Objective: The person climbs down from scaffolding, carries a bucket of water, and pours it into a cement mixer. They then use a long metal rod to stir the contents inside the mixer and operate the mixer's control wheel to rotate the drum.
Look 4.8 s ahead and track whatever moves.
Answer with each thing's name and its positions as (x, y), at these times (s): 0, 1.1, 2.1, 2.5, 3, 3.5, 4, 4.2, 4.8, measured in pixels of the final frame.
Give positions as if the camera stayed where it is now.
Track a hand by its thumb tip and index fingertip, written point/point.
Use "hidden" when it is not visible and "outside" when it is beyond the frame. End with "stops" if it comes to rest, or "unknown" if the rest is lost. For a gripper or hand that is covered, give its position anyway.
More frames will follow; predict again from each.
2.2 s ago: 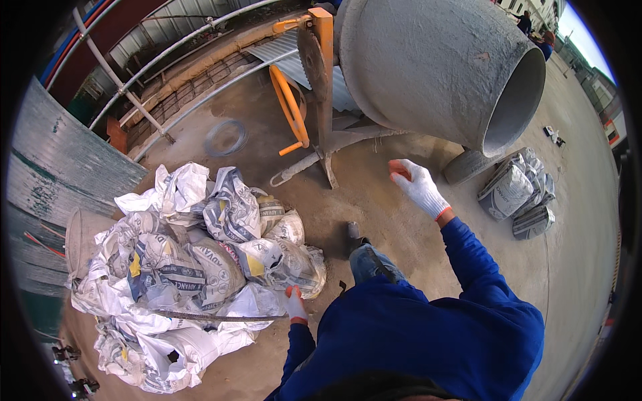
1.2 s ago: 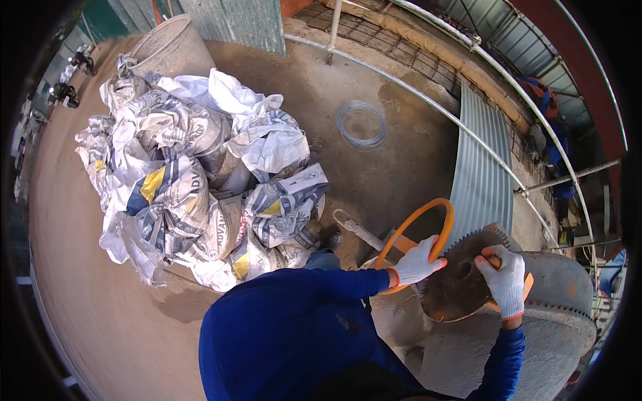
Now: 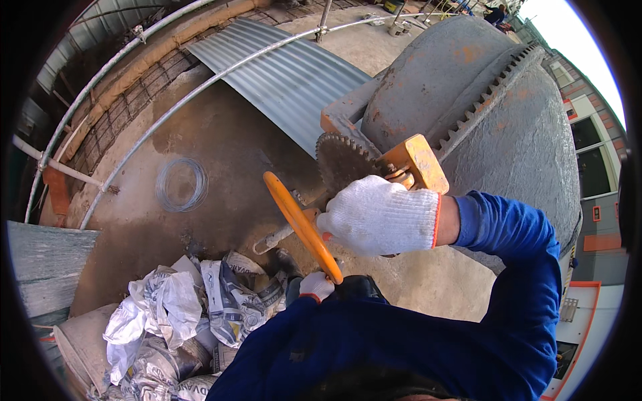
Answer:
orange mixer handwheel: (303, 227) (299, 226) (301, 227) (303, 228) (303, 227) (307, 228) (325, 224) (328, 223) (327, 234)
orange locking lever: (397, 178) (386, 176) (406, 183) (400, 178) (396, 181) (417, 170) stops
grey cement mixer drum: (476, 130) (476, 130) (476, 130) (476, 130) (476, 130) (476, 130) (451, 161) (457, 157) (462, 172)
left hand: (331, 277)/(327, 280) (330, 286)/(329, 293) (336, 289)/(338, 295) (336, 288)/(334, 294) (335, 286)/(332, 293) (332, 285)/(329, 293) (310, 278)/(312, 281) (286, 247)/(286, 248) (260, 221)/(263, 193)
right hand: (336, 239)/(336, 226) (324, 242)/(327, 230) (415, 213)/(413, 188) (363, 228)/(342, 218) (409, 165)/(413, 145) (566, 200)/(579, 190) (540, 262)/(535, 258) (527, 274)/(523, 273) (526, 275)/(522, 272)

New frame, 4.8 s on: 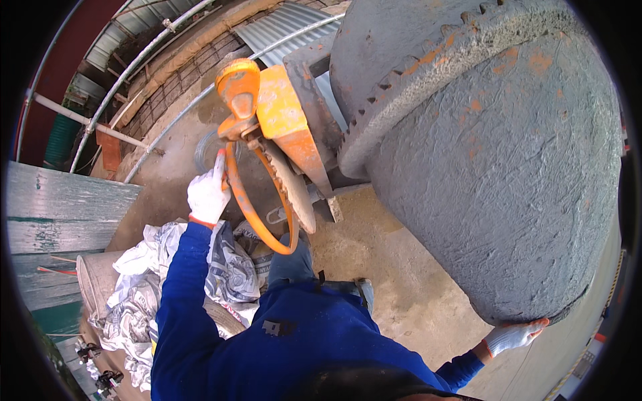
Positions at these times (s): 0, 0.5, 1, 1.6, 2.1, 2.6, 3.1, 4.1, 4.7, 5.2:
orange mixer handwheel: (261, 195) (248, 209) (223, 148) (185, 117) (174, 106) (237, 168) (235, 173) (255, 192) (256, 187) (248, 182)
orange locking lever: (239, 98) (239, 98) (239, 98) (239, 98) (239, 98) (239, 98) (239, 98) (239, 98) (239, 98) (237, 83)
grey cement mixer drum: (481, 150) (478, 163) (508, 117) (505, 106) stops
left hand: (222, 180)/(220, 152) (219, 173)/(225, 145) (256, 153)/(255, 149) (267, 157)/(264, 158) (268, 161)/(265, 162) (297, 210)/(296, 209) (290, 201)/(288, 199) (302, 228)/(300, 217) (307, 236)/(305, 231) (310, 230)/(309, 230)
right hand: (547, 321)/(547, 314) (550, 317)/(547, 307) (518, 312)/(518, 305) (312, 212)/(310, 210) (311, 206)/(306, 217) (327, 214)/(315, 223) (313, 214)/(309, 213) (299, 236)/(293, 241) outside (196, 45)/(218, 36)

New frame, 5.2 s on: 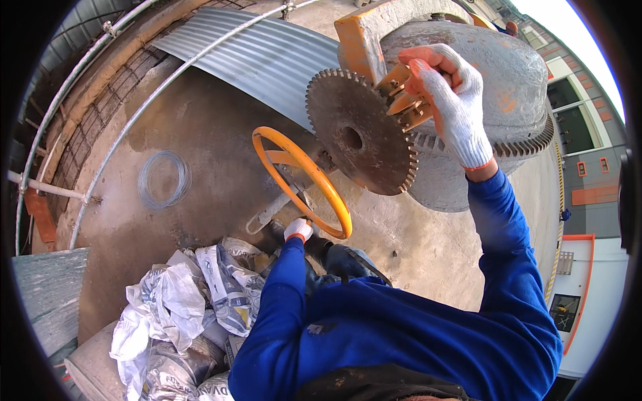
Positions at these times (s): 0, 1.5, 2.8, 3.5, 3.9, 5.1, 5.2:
orange mixer handwheel: (301, 182) (304, 190) (307, 179) (267, 148) (297, 192) stops
orange locking lever: (411, 95) (419, 110) (427, 92) (393, 112) stops
left hand: (309, 222)/(304, 224) (293, 214)/(289, 218) (286, 200)/(282, 201) (274, 203)/(268, 199) (242, 246)/(231, 236) (397, 269)/(389, 266) (403, 270)/(393, 267)
right hand: (411, 60)/(402, 54) (441, 81)/(437, 63) (441, 48)/(424, 26) (329, 173)/(315, 148) (404, 275)/(403, 259) (495, 250)/(491, 245) (490, 245)/(485, 241)

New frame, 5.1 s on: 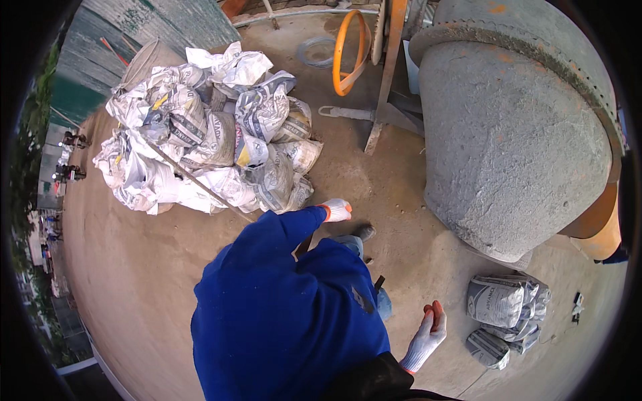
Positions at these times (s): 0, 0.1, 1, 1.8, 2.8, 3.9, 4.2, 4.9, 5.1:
long ribbed steel rod: (196, 181) (196, 181) (200, 182) (288, 229) (395, 345) (456, 273) (435, 281) (471, 253) (459, 266)
left hand: (349, 217)/(349, 211) (349, 213)/(349, 206) (181, 157)/(172, 159) (290, 242)/(288, 243) (392, 333)/(394, 333) (454, 243)/(455, 240) (430, 278)/(432, 276) (468, 231)/(470, 230) (450, 245)/(453, 244)
right hand: (432, 311)/(436, 303) (435, 296)/(437, 286) (311, 304)/(317, 296) (229, 263)/(226, 246) (330, 392)/(329, 397) (426, 322)/(428, 329) (382, 339)/(384, 344) (432, 310)/(432, 317) (426, 326)/(428, 332)

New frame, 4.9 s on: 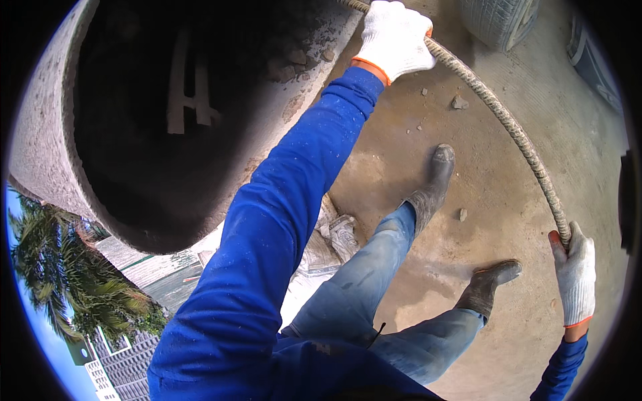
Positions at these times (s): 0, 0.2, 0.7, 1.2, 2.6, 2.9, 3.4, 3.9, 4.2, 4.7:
long ribbed steel rod: (456, 65) (466, 118) (473, 127) (433, 77) (442, 152) (453, 118) (402, 95) (468, 143) (409, 61) (431, 158)
left hand: (423, 48)/(422, 41) (439, 106)/(437, 98) (459, 109)/(463, 102) (409, 70)/(408, 62) (443, 160)/(441, 153) (445, 110)/(447, 104) (384, 91)/(385, 85) (465, 151)/(470, 143) (394, 49)/(395, 44) (420, 142)/(410, 139)
right hand: (554, 233)/(567, 245) (567, 268)/(580, 275) (504, 296)/(511, 307) (550, 226)/(565, 238) (543, 276)/(554, 281) (500, 275)/(507, 285) (519, 218)/(533, 222) (515, 298)/(521, 303) (491, 217)/(503, 226) (517, 267)/(530, 268)

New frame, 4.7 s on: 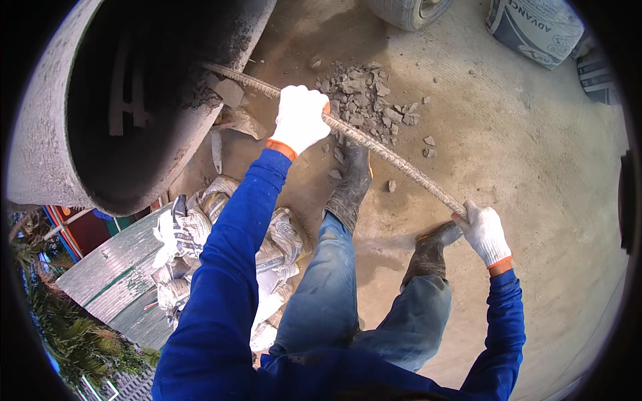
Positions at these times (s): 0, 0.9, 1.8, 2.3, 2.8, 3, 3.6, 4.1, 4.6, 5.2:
long ribbed steel rod: (343, 128) (308, 89) (287, 166) (280, 146) (298, 189) (287, 136) (298, 163) (286, 123) (250, 119) (246, 95)
left hand: (331, 117)/(321, 114) (295, 90)/(295, 86) (279, 166)/(278, 155) (283, 137)/(284, 132) (304, 193)/(307, 190) (284, 134)/(285, 131) (344, 221)/(340, 218) (286, 120)/(286, 119) (287, 147)/(290, 145) (277, 125)/(277, 123)
right hand: (454, 218)/(469, 217) (439, 165)/(450, 162) (418, 237)/(431, 233) (368, 250)/(381, 252) (421, 264)/(435, 259) (415, 210)/(430, 207) (405, 302)/(415, 304) (387, 197)/(400, 197) (374, 232)/(389, 231) (336, 219)/(355, 226)

